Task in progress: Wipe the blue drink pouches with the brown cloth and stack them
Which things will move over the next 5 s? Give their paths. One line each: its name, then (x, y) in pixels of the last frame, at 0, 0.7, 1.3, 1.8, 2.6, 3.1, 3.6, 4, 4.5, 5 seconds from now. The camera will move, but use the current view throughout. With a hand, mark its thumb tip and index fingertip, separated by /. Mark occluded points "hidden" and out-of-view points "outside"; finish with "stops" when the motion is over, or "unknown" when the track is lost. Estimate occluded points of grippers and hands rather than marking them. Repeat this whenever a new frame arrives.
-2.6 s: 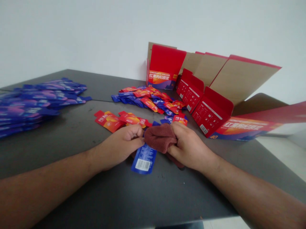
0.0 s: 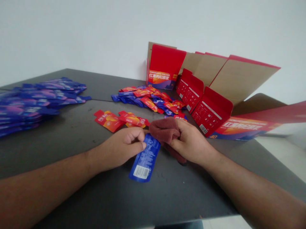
brown cloth: (164, 131) (159, 140) (159, 140) (161, 136) (158, 146) (156, 147) (155, 150) (157, 144) (163, 132) (149, 177)
blue drink pouch: (145, 157) (143, 163) (143, 162) (144, 159) (142, 164) (140, 161) (139, 163) (143, 161) (145, 156) (146, 143)
left hand: (145, 144)/(138, 146) (148, 144)/(145, 148) (146, 144)/(142, 148) (145, 143)/(140, 147) (148, 143)/(141, 147) (144, 139)/(138, 143) (144, 139)/(138, 142) (145, 139)/(139, 143) (145, 142)/(138, 145) (144, 137)/(138, 141)
right hand: (167, 137)/(162, 130) (166, 146)/(162, 141) (166, 145)/(162, 141) (166, 141)/(163, 137) (168, 150)/(164, 147) (164, 151)/(163, 148) (166, 151)/(163, 148) (165, 148)/(164, 145) (169, 138)/(169, 135) (157, 169)/(155, 167)

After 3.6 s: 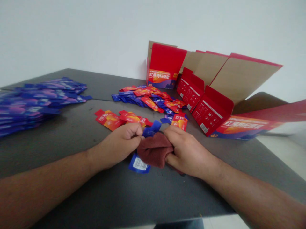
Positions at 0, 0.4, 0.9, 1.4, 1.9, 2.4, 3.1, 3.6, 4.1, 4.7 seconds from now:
brown cloth: (155, 149) (157, 144) (163, 132) (149, 176) (165, 130) (147, 184) (161, 139) (146, 182) (172, 122) (172, 123)
blue drink pouch: (140, 162) (143, 160) (145, 155) (147, 142) (146, 154) (147, 144) (140, 159) (145, 144) (146, 150) (123, 128)
left hand: (144, 138)/(139, 142) (145, 138)/(139, 142) (145, 141)/(138, 144) (144, 136)/(138, 140) (145, 142)/(139, 145) (144, 135)/(137, 140) (146, 139)/(140, 143) (144, 135)/(138, 139) (145, 138)/(139, 142) (120, 117)/(113, 121)
right hand: (166, 150)/(163, 147) (166, 147)/(164, 144) (169, 137)/(169, 134) (157, 168)/(155, 166) (170, 134)/(170, 131) (154, 173)/(148, 169) (169, 143)/(169, 141) (154, 172)/(145, 167) (172, 126)/(170, 120) (170, 126)/(169, 121)

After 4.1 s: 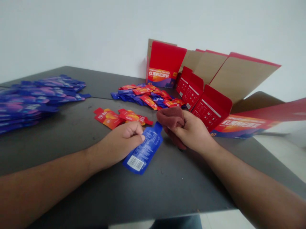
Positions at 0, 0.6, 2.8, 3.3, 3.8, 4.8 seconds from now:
brown cloth: (171, 121) (171, 122) hidden hidden (165, 129) (164, 130)
blue drink pouch: (145, 148) (122, 125) hidden hidden hidden hidden
left hand: (144, 136)/(138, 140) (119, 115)/(112, 119) (31, 112)/(41, 110) (87, 133)/(92, 136) (101, 106)/(105, 105) (110, 100)/(110, 87)

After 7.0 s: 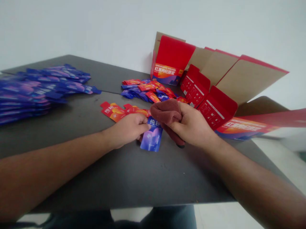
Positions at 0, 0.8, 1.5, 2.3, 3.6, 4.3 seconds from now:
brown cloth: hidden (158, 132) (153, 145) (159, 129) (160, 130) (154, 148)
blue drink pouch: (153, 134) (149, 143) (152, 124) (148, 140) (148, 140) (150, 126)

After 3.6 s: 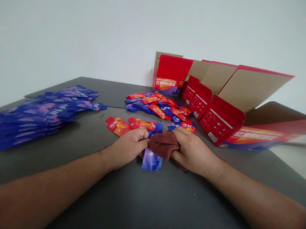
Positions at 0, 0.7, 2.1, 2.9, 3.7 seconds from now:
brown cloth: (164, 144) (159, 165) (161, 154) (162, 150) (160, 153)
blue drink pouch: (152, 157) (154, 141) stops
right hand: (173, 150)/(170, 147) (169, 159)/(166, 158) (172, 155)/(169, 152) stops

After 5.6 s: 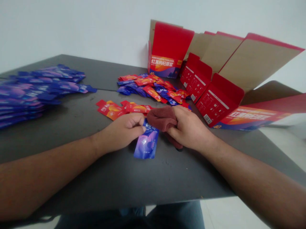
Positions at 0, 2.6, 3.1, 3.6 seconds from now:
brown cloth: hidden (154, 138) (152, 148) (160, 120)
blue drink pouch: (147, 139) (145, 121) (146, 123) (145, 138)
left hand: (145, 128)/(140, 132) (143, 121)/(135, 121) (144, 121)/(136, 122) (145, 127)/(140, 129)

